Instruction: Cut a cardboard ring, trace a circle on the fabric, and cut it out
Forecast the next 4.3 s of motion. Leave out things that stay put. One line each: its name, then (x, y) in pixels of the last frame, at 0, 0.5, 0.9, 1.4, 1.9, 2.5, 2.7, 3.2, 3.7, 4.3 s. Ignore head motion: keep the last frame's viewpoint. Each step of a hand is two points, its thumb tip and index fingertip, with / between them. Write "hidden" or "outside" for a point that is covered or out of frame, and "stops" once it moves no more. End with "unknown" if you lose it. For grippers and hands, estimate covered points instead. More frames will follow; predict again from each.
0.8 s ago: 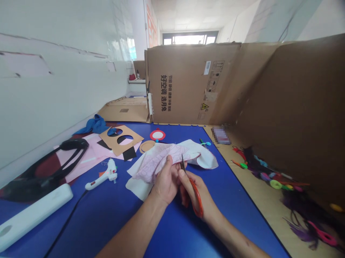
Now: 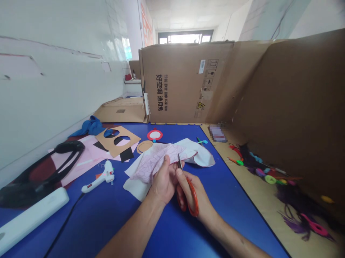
left hand: (172, 153)/(179, 158) (171, 152)/(179, 156) (169, 151)/(178, 156) (169, 150)/(178, 153) (171, 153)/(181, 160) (172, 153)/(182, 162) (171, 152)/(182, 163) (167, 152)/(180, 157) (164, 152)/(178, 156) (166, 151)/(177, 152)

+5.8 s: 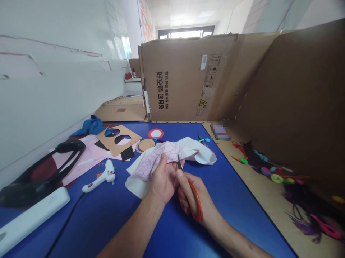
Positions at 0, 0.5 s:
left hand: (166, 150)/(178, 152) (161, 150)/(172, 144)
right hand: (178, 170)/(178, 189) (170, 177)/(173, 194)

